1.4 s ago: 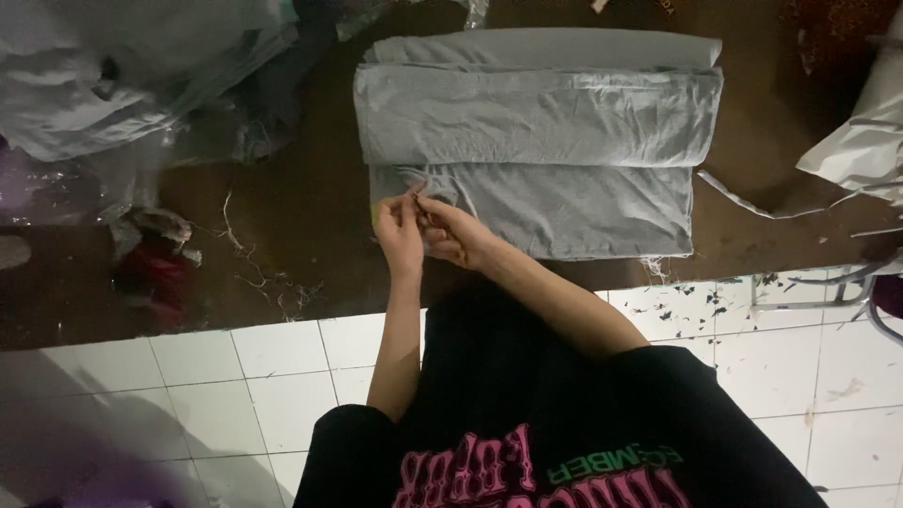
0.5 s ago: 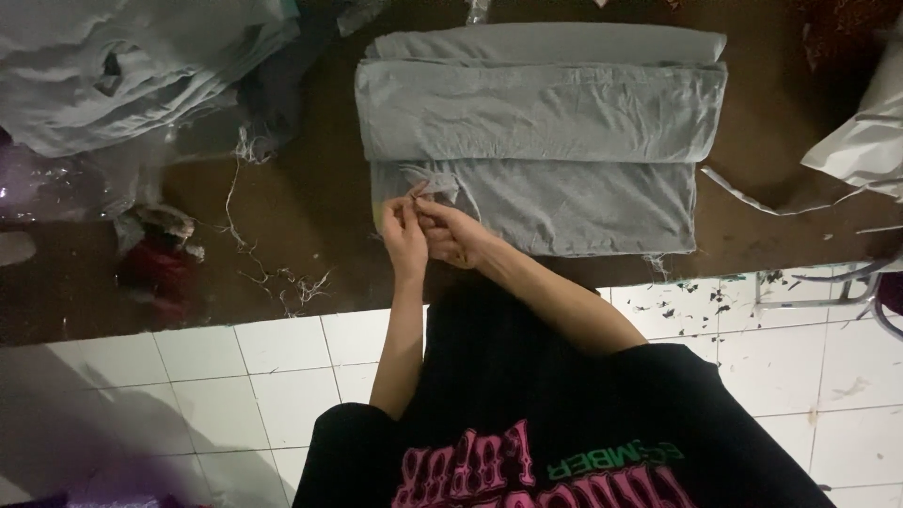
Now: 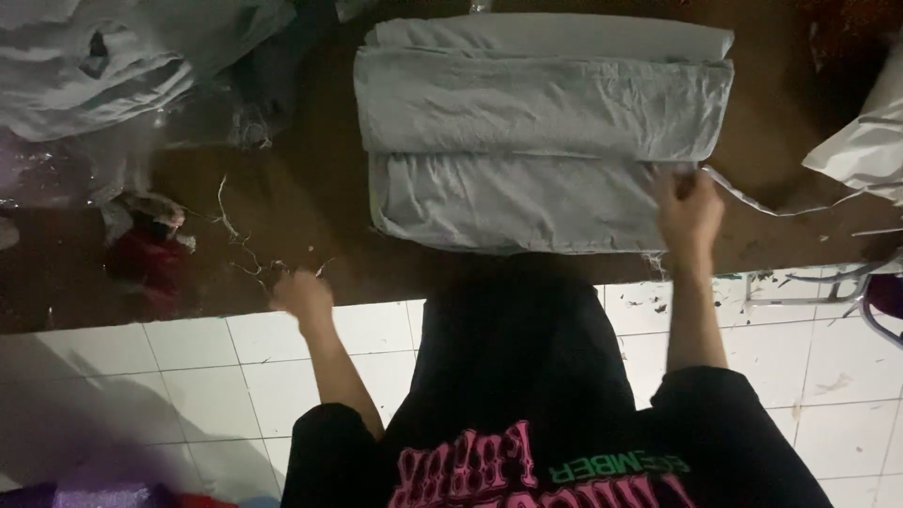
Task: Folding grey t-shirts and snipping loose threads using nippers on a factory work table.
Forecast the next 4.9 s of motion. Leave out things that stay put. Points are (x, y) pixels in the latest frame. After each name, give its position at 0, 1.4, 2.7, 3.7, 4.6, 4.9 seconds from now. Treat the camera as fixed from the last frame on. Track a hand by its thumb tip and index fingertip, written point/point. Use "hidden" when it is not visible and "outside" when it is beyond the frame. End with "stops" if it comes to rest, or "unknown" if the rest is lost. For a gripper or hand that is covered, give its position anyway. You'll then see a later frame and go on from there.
small thread nippers: (686, 182) (733, 235) (739, 109) (703, 233) (719, 253) (727, 240)
grey t-shirt: (525, 202) (534, 205) (542, 109) stops
left hand: (318, 277)/(311, 276) (363, 240)/(353, 240) (373, 130)/(366, 107) (377, 218)/(367, 211) (678, 239)/(681, 237) (685, 231)/(685, 231)
right hand: (665, 182)/(675, 179) (712, 241)/(712, 246) (717, 110)/(733, 103) (681, 227)/(684, 227) (704, 254)/(701, 259) (714, 237)/(724, 237)

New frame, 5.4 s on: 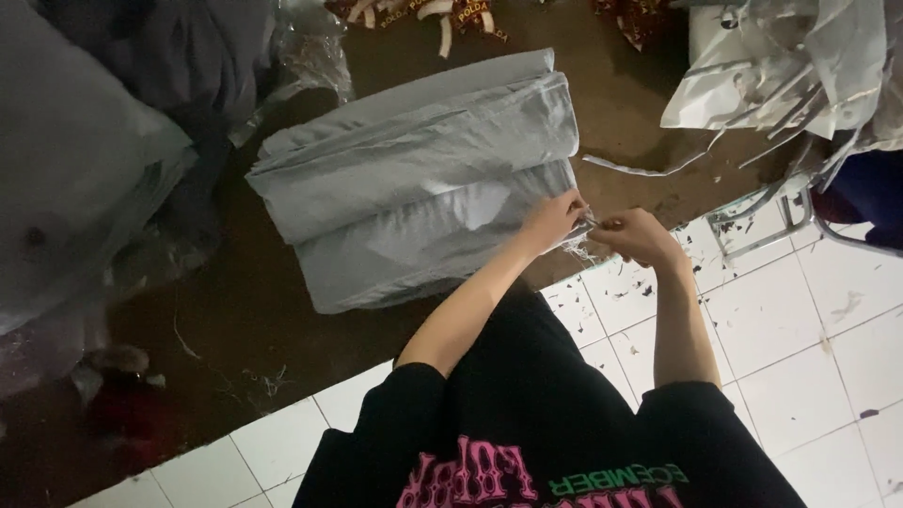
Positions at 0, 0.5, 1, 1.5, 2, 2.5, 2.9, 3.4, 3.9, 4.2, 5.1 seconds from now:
small thread nippers: (601, 224) (598, 223) (612, 224) (596, 229) (605, 214) (602, 212) (573, 219) (633, 220) (608, 225) (604, 233) (623, 210)
left hand: (581, 211)/(586, 209) (580, 209)/(582, 211) (585, 221)/(586, 218) (568, 230)/(575, 217) (574, 215)/(583, 211) (566, 201)/(563, 202) (562, 200)/(558, 202) (574, 212)/(569, 213) (466, 257)/(471, 247) (326, 289)/(311, 289) (310, 304)/(315, 304)
right hand: (592, 235)/(601, 236) (586, 234)/(597, 237) (597, 234)/(605, 231) (588, 234)/(592, 218) (592, 215)/(599, 209) (583, 217)/(599, 204) (559, 232)/(566, 239) (609, 220)/(617, 213) (594, 221)/(598, 213) (592, 240)/(594, 227) (593, 209)/(604, 215)

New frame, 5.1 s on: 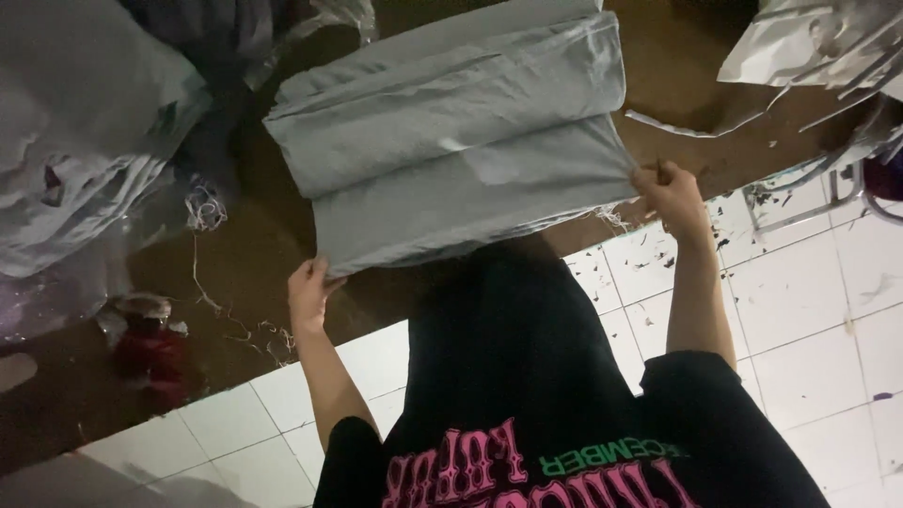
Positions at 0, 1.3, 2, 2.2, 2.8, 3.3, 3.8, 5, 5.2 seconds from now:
small thread nippers: (660, 172) (643, 237) (662, 158) (669, 163) (607, 9) (649, 84) (640, 193) (631, 197) (640, 198)
grey t-shirt: (473, 195) (470, 194) (466, 197) (464, 197) (435, 94) (438, 106) stops
left hand: (324, 258)/(329, 258) (334, 257)/(336, 259) (311, 253)/(312, 243) (305, 259)/(301, 264) (269, 119)/(253, 110) (313, 197)/(303, 186) (357, 263)/(354, 256) (454, 208)/(450, 190) (592, 186)/(610, 177)
right hand: (628, 170)/(639, 177) (630, 241)/(635, 243) (634, 164)/(641, 171) (645, 164)/(655, 162) (579, 15)/(597, 9) (629, 79)/(635, 77) (620, 190)/(628, 181) (612, 188)/(623, 183) (620, 188)/(627, 193)

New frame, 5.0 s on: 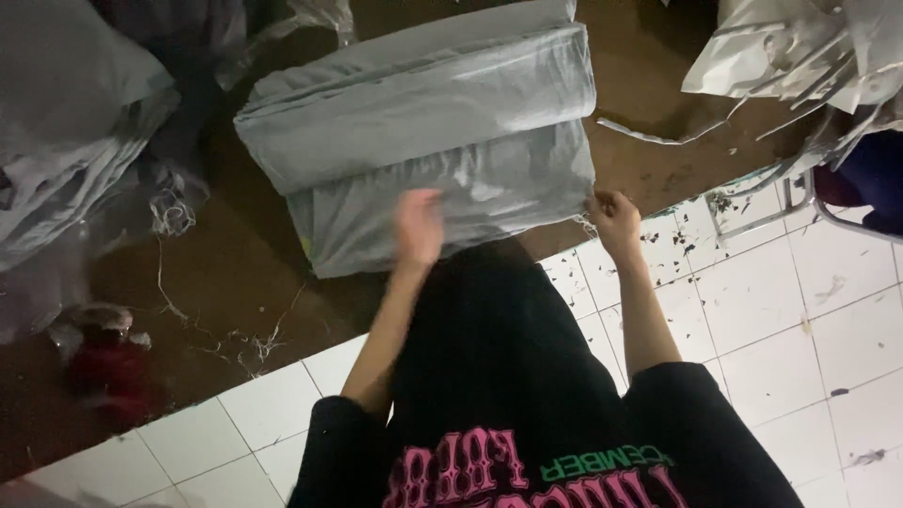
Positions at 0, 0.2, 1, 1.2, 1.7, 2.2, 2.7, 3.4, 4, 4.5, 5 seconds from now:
small thread nippers: (607, 207) (615, 209) (624, 204) (607, 202) (649, 193) (619, 206) (631, 200) (636, 190) (597, 191) (670, 189) (623, 197)
left hand: (436, 219)/(432, 200) (569, 197)/(586, 188) (598, 182)/(597, 189) (596, 180)/(593, 185) (615, 223)/(612, 217) (584, 199)/(597, 189) (594, 182)/(608, 182) (592, 163)/(590, 164) (588, 166)/(584, 167) (621, 236)/(619, 227) (410, 200)/(410, 187)
right hand: (588, 199)/(598, 194) (595, 198)/(603, 204) (612, 205)/(621, 201) (589, 214)/(596, 217) (631, 198)/(638, 191) (591, 202)/(597, 222) (619, 192)/(621, 200) (618, 191)/(631, 188) (586, 198)/(591, 202) (648, 193)/(661, 190) (604, 199)/(612, 188)

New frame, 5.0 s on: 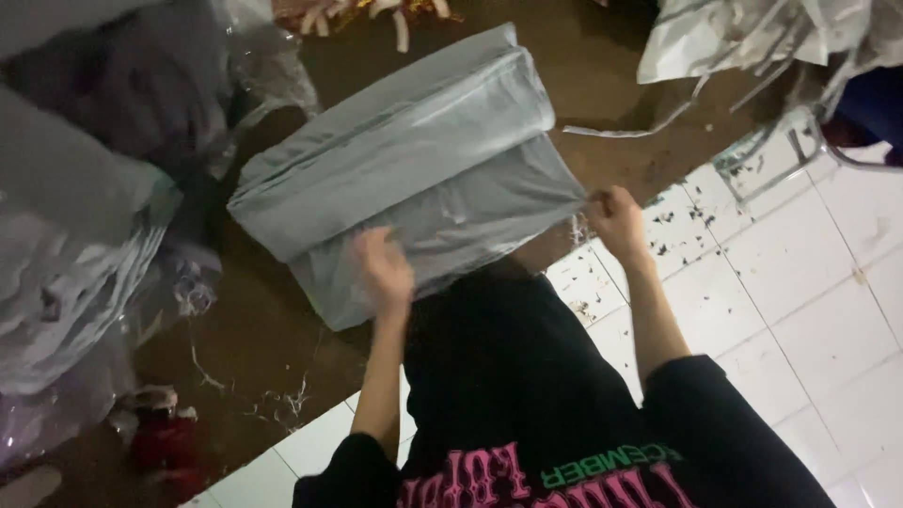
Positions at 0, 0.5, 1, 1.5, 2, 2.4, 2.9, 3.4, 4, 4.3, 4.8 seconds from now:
small thread nippers: (604, 203) (594, 199) (601, 190) (611, 193) (606, 94) (541, 60) (587, 213) (613, 197) (589, 207) (604, 192) (607, 226)
grey t-shirt: (440, 230) (435, 246) (427, 248) (435, 244) (405, 194) (394, 168) stops
left hand: (398, 250)/(394, 238) (312, 310)/(311, 313) (319, 332)/(314, 332) (310, 344)/(304, 326) (224, 282)/(234, 275) (236, 232)/(238, 226) (349, 329)/(339, 312) (311, 346)/(299, 345) (306, 330)/(295, 327) (286, 327)/(280, 320) (349, 361)/(332, 351)
right hand: (586, 208)/(591, 196) (576, 198)/(586, 194) (573, 193)/(589, 199) (588, 193)/(592, 202) (578, 92)/(589, 102) (504, 73)/(524, 56) (573, 210)/(572, 196) (599, 197)/(602, 198) (580, 206)/(576, 194) (589, 193)/(588, 188) (595, 227)/(598, 225)

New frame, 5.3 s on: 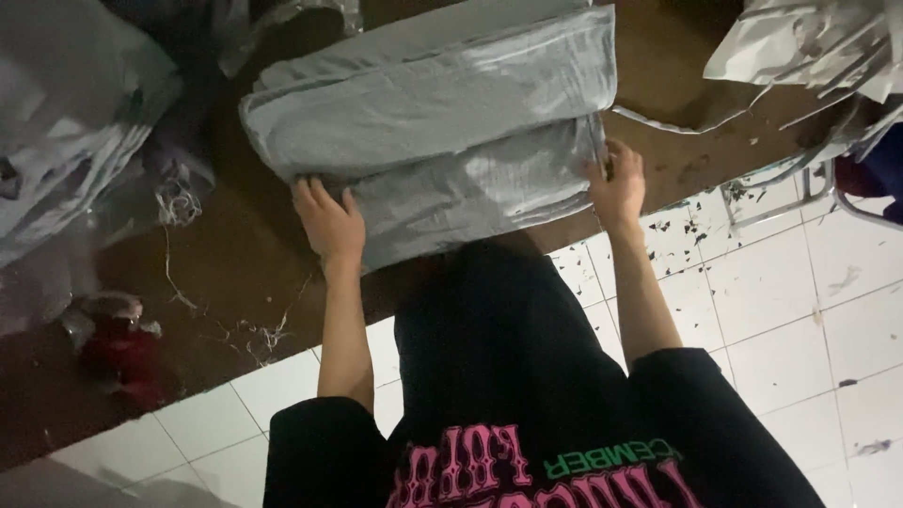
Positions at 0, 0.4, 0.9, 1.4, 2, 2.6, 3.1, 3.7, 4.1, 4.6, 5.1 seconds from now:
small thread nippers: (610, 167) (613, 201) (629, 201) (631, 199) (626, 197) (633, 199) (606, 197) (605, 198) (638, 196) (646, 209) (622, 202)
grey t-shirt: (463, 190) (453, 190) (445, 195) stops
left hand: (343, 189)/(313, 177) (347, 201)/(309, 182) (525, 198)/(533, 185) (598, 196)/(606, 185) (601, 187)/(608, 180) (605, 177)/(606, 180) (605, 182)/(606, 181) (608, 183)/(604, 181) (611, 185)/(612, 182) (593, 180)/(605, 162) (598, 195)/(609, 186)
right hand: (593, 162)/(612, 143) (589, 198)/(608, 184) (610, 195)/(624, 178) (617, 197)/(622, 197) (606, 192)/(618, 185) (616, 201)/(630, 199) (593, 204)/(602, 211) (587, 208)/(595, 222) (614, 198)/(634, 183) (633, 200)/(636, 206) (610, 197)/(620, 194)

